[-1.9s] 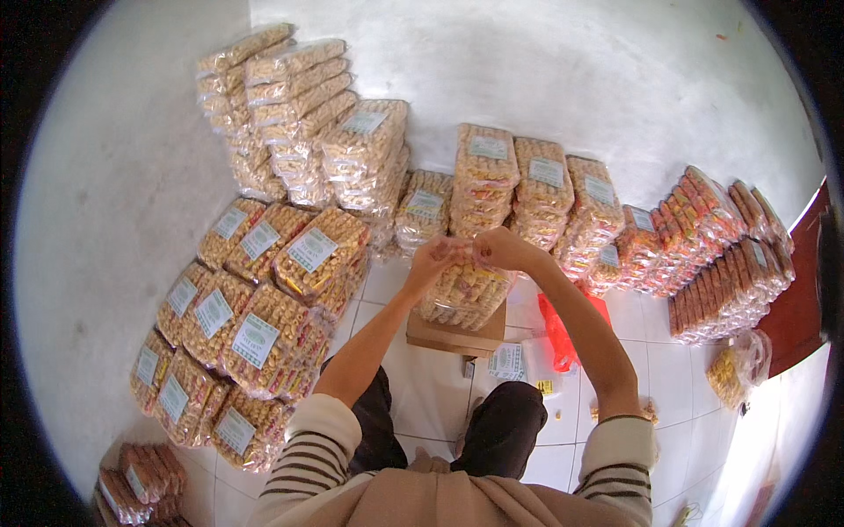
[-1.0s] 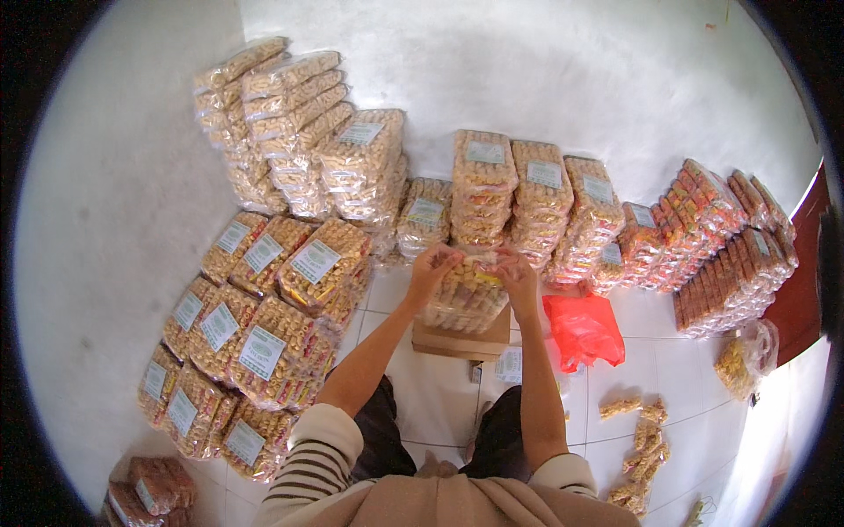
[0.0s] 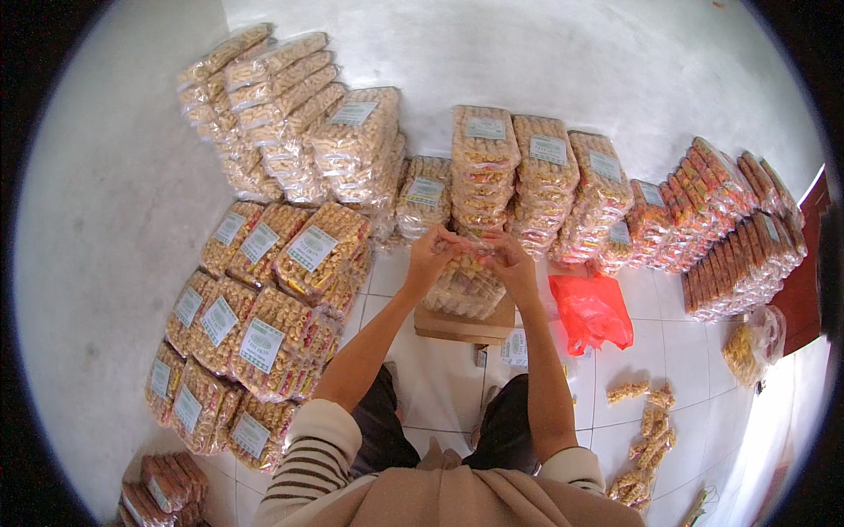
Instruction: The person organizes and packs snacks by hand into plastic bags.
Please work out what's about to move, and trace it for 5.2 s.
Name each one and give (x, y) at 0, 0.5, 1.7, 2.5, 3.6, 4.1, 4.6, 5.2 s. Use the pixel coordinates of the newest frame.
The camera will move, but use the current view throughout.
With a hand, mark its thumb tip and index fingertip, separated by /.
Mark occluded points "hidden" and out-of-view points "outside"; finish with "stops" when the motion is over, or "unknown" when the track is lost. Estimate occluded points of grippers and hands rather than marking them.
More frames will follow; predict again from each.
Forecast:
left hand: (463, 246)/(456, 244) (472, 251)/(467, 242) (469, 250)/(467, 247) (469, 248)/(462, 248) (467, 246)/(463, 248) (466, 259)/(457, 247) (467, 254)/(464, 244) (477, 257)/(473, 238)
right hand: (481, 260)/(488, 240) (485, 251)/(491, 250) (481, 258)/(486, 245) (524, 243)/(533, 224) (473, 261)/(482, 241) (479, 257)/(481, 253) (487, 249)/(490, 251) (485, 251)/(491, 246)

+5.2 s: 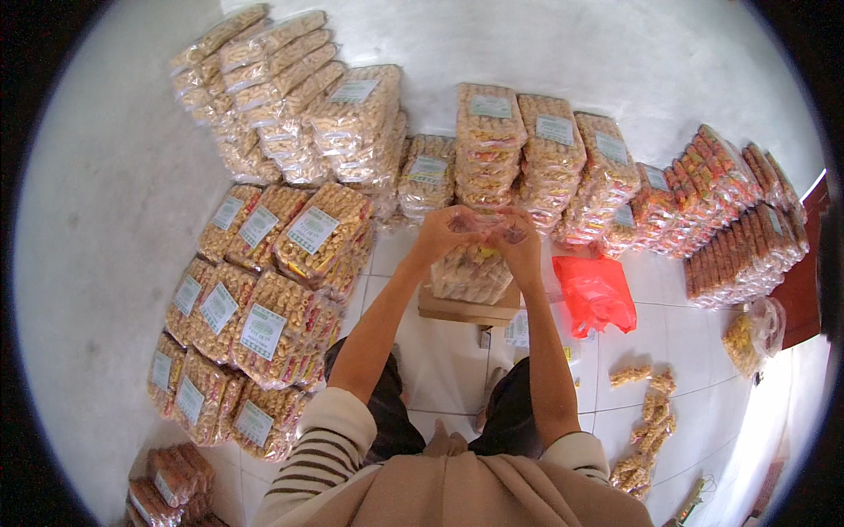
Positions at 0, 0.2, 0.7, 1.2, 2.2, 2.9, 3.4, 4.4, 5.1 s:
left hand: (485, 237)/(481, 217) (477, 232)/(472, 223) (478, 232)/(474, 221) (491, 237)/(487, 228) (501, 241)/(499, 227) (503, 236)/(502, 225) (503, 236)/(498, 224) (464, 210)/(450, 185) (474, 233)/(466, 226)
right hand: (493, 231)/(499, 226) (519, 234)/(523, 222) (499, 235)/(506, 231) (501, 239)/(506, 225) (515, 239)/(514, 232) (509, 241)/(511, 233) (498, 240)/(505, 222) (496, 236)/(493, 231) (505, 232)/(502, 229)

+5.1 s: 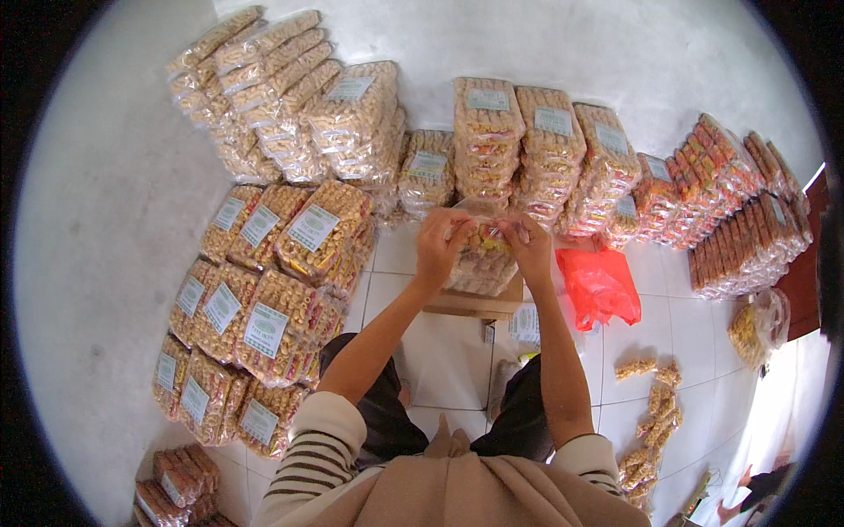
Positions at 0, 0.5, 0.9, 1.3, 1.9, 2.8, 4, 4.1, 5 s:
right hand: (504, 225)/(501, 221) (497, 225)/(494, 219) (489, 230)/(495, 225) (486, 231)/(493, 226) (489, 229)/(489, 224) (484, 231)/(484, 230) (501, 229)/(500, 226) (501, 227)/(499, 224) (501, 215)/(503, 217)

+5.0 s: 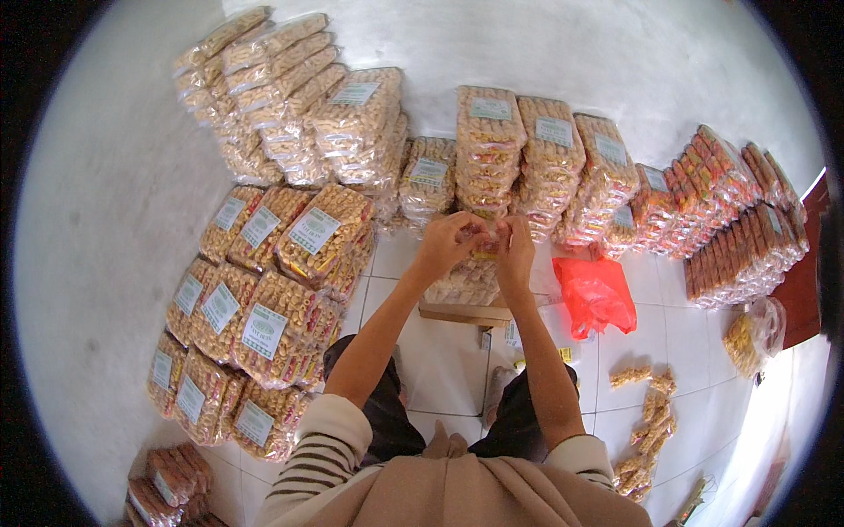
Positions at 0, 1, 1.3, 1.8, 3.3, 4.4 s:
left hand: (488, 238)/(481, 227) (490, 230)/(483, 227) (483, 219)/(475, 216) (488, 221)/(480, 217) (460, 221)/(437, 204) (464, 211)/(457, 215)
right hand: (502, 223)/(503, 225) (507, 217)/(501, 221) (495, 254)/(495, 229) (485, 247)/(500, 216) (485, 237)/(486, 230) (489, 223)/(484, 224)

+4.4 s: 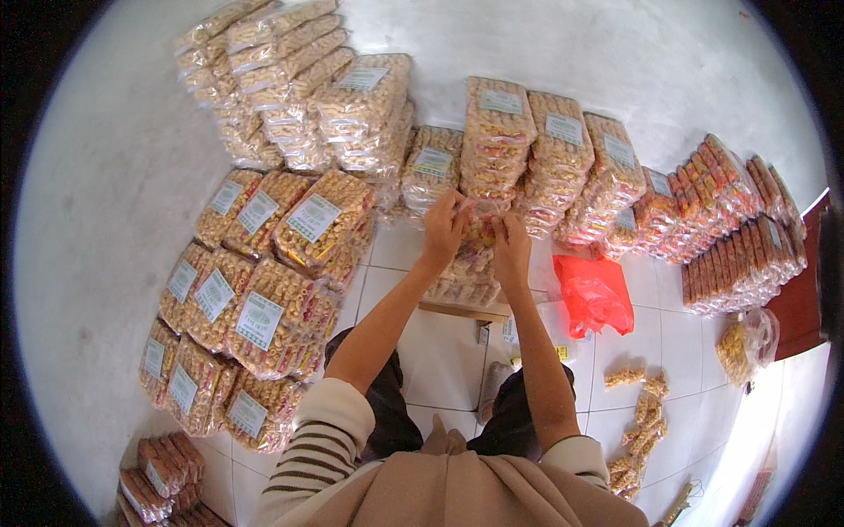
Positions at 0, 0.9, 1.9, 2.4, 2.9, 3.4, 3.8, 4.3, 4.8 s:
clear plastic bag of snacks: (471, 261) (471, 264) (462, 255) (464, 244) (470, 252) (476, 254) (481, 253) (474, 256) (475, 257)
left hand: (472, 204)/(464, 208) (470, 215)/(464, 212) (501, 256)/(476, 218) (494, 244)/(476, 208) (491, 240)/(483, 211) (494, 232)/(477, 210) (493, 231)/(479, 210) (488, 235)/(479, 218) (491, 238)/(480, 224)
right hand: (497, 219)/(491, 219) (482, 224)/(486, 216) (499, 227)/(499, 220) (491, 230)/(489, 227) (495, 230)/(498, 224) (512, 231)/(516, 211) (508, 233)/(527, 221) (504, 237)/(505, 217) (500, 237)/(502, 228)

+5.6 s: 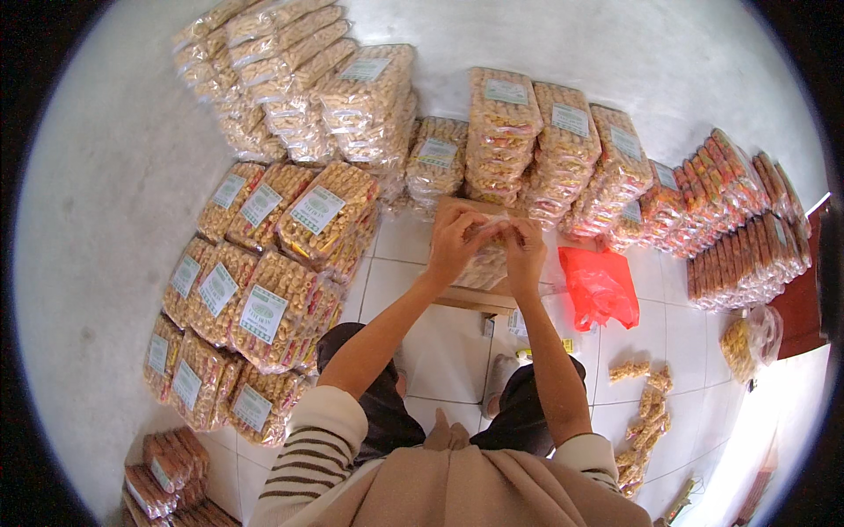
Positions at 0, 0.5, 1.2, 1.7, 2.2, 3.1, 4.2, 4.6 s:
clear plastic bag of snacks: (479, 254) (481, 254) (485, 258) (481, 250) (490, 249) stops
left hand: (492, 231)/(481, 220) (492, 235)/(485, 228) (503, 231)/(493, 228) (494, 210)/(485, 213) (502, 222)/(492, 223) (501, 231)/(494, 232) (505, 245)/(508, 231) (505, 243)/(499, 228)
right hand: (504, 230)/(507, 220) (506, 222)/(507, 216) (527, 216)/(528, 205) (502, 244)/(505, 212) (508, 234)/(511, 216) (506, 240)/(509, 235) (516, 245)/(515, 239) (513, 244)/(520, 239)

